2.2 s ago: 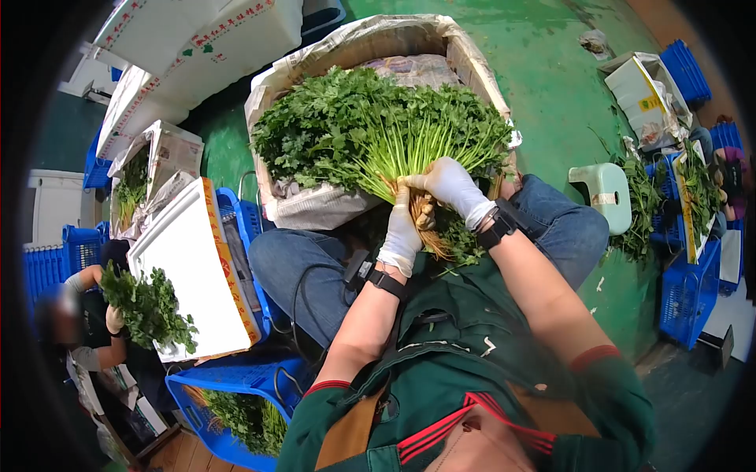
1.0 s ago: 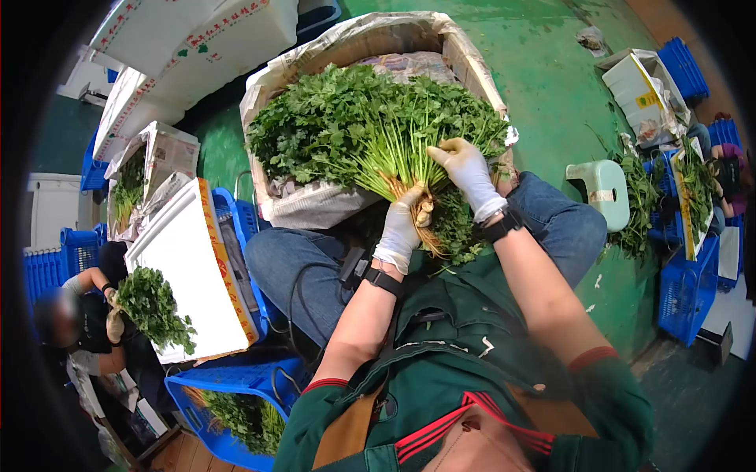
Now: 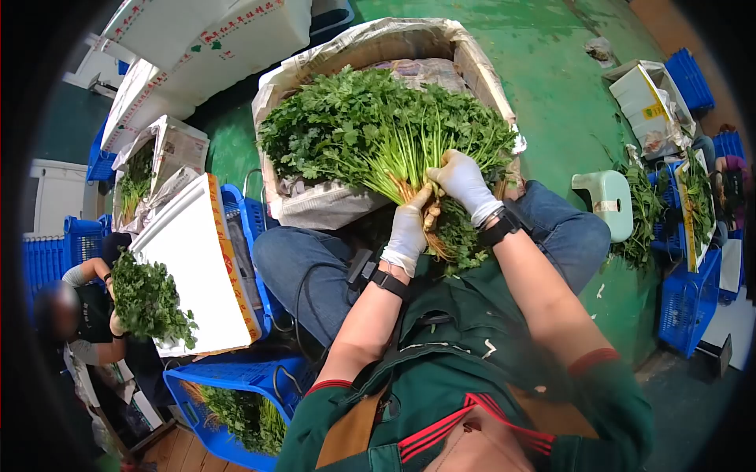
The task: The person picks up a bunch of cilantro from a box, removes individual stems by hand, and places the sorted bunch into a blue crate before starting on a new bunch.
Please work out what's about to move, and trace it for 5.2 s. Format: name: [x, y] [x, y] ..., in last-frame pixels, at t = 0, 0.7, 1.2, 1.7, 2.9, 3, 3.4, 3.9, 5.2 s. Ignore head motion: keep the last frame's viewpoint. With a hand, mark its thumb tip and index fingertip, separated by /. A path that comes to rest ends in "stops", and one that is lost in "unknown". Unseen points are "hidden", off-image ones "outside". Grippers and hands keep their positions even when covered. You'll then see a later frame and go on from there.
left hand: [426, 188]/[433, 191] [429, 190]/[435, 193] [435, 192]/[442, 193] [433, 205]/[440, 208] [432, 194]/[439, 197] stops
right hand: [431, 170]/[449, 166] [436, 173]/[448, 178] [405, 202]/[391, 184] [394, 171]/[395, 156] [474, 188]/[476, 185] [453, 189]/[451, 172] [423, 177]/[425, 147] [428, 152]/[446, 136] [467, 225]/[475, 215]

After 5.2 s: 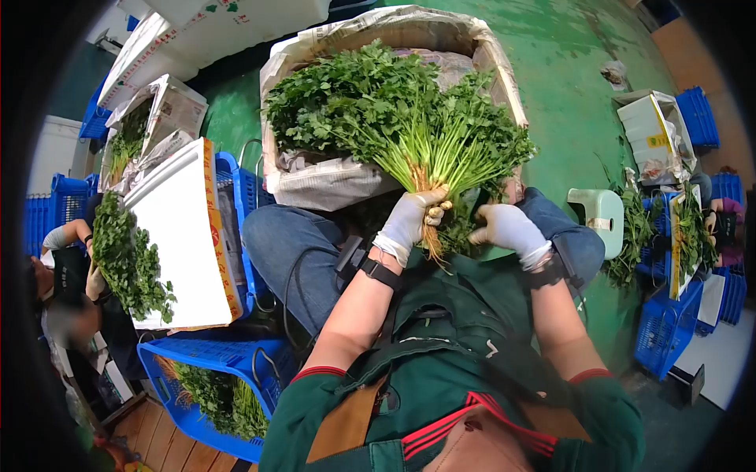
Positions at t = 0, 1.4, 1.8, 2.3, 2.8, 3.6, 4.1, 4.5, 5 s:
bunch of cilantro with roots: [435, 149] [426, 139] [428, 136] [434, 140] [433, 140] [471, 68] [458, 127] [458, 135] [451, 129]
left hand: [443, 188]/[447, 192] [454, 193]/[450, 188] [452, 184]/[449, 182] [448, 184]/[448, 180] [442, 182]/[445, 184] [479, 176]/[476, 171] [461, 189]/[462, 190] [457, 176]/[464, 177] [447, 171]/[460, 181]
right hand: [475, 224]/[482, 215] [438, 158]/[446, 141] [446, 149]/[453, 152] [443, 172]/[452, 172] [460, 251]/[472, 252] [495, 151]/[454, 144] [459, 166]/[442, 171] [477, 163]/[465, 177] [447, 155]/[466, 163]

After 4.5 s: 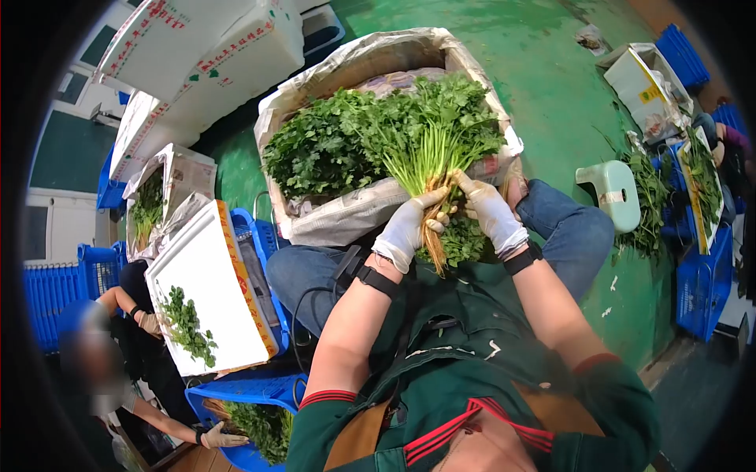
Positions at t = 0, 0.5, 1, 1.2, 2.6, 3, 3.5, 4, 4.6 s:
left hand: [441, 190]/[448, 189] [430, 188]/[444, 194] [426, 184]/[446, 192] [441, 196]/[446, 198] [431, 199]/[452, 196] [432, 199]/[444, 195] [430, 200]/[437, 199] [428, 197]/[446, 196] [427, 189]/[443, 191]
right hand: [456, 173]/[451, 188] [428, 173]/[449, 175] [427, 161]/[451, 151] [414, 151]/[440, 131] [481, 225]/[485, 213] [433, 130]/[443, 122] [428, 204]/[417, 210] [436, 139]/[449, 143] [457, 160]/[454, 154]

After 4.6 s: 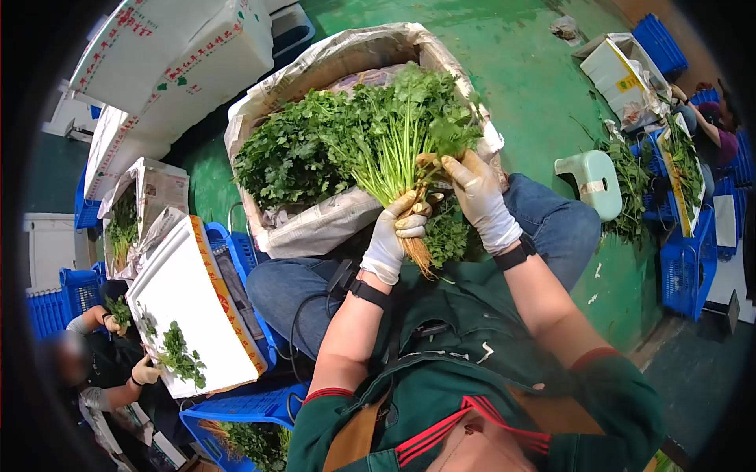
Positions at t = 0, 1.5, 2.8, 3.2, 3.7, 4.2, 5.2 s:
left hand: [408, 194]/[426, 194] [412, 197]/[420, 198] [426, 203]/[433, 205] stops
right hand: [441, 163]/[437, 156] [425, 210]/[432, 199] [436, 164]/[451, 162] [434, 169]/[438, 173] [415, 152]/[426, 141] [410, 159]/[419, 160] [406, 164]/[413, 162]

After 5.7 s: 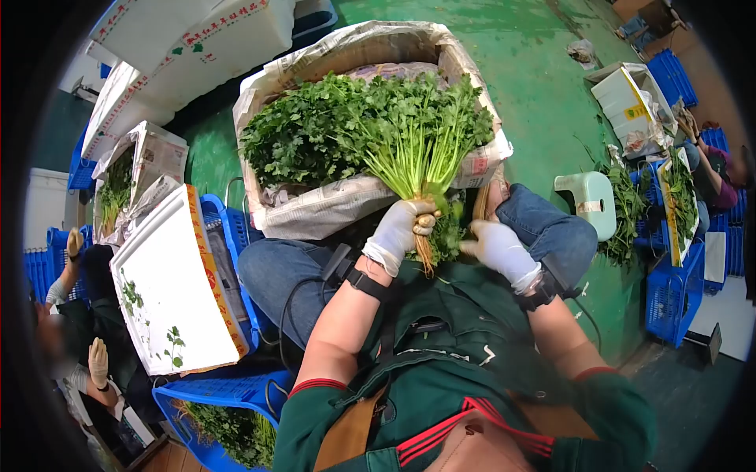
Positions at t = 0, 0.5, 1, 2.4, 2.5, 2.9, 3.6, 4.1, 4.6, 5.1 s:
left hand: [436, 203]/[441, 201] [434, 196]/[441, 200] [434, 197]/[440, 201] [420, 180]/[437, 193] [425, 183]/[438, 194] [424, 185]/[435, 196] [427, 186]/[437, 196] [418, 177]/[433, 194] [409, 173]/[430, 190] [407, 171]/[431, 181]
right hand: [456, 234]/[468, 215] [440, 174]/[466, 163] [446, 164]/[462, 150] [468, 213]/[474, 212] [462, 216]/[473, 216] [417, 144]/[423, 151] [504, 224]/[506, 212] [435, 193]/[438, 176] [434, 214]/[443, 209] [412, 211]/[415, 198]

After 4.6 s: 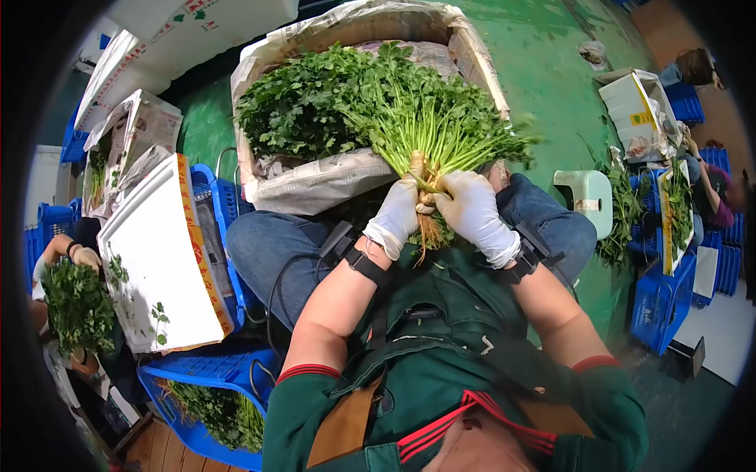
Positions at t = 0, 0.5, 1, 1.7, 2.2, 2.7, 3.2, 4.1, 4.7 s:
bunch of cilantro with roots: [432, 137] [430, 135] [429, 131] [425, 128] [417, 127] stops
left hand: [414, 151]/[434, 170] [411, 150]/[436, 162] [408, 151]/[430, 170] [422, 154]/[435, 168] [427, 171]/[433, 175] [397, 151]/[436, 167] [409, 151]/[426, 167] [428, 167]/[438, 174] [404, 156]/[433, 153]
right hand: [437, 196]/[447, 192] [415, 191]/[419, 177] [433, 170]/[439, 169] [468, 223]/[465, 215] [384, 139]/[393, 133] [420, 129]/[414, 127] [415, 165]/[414, 164] [406, 136]/[416, 125] [416, 141]/[413, 139]

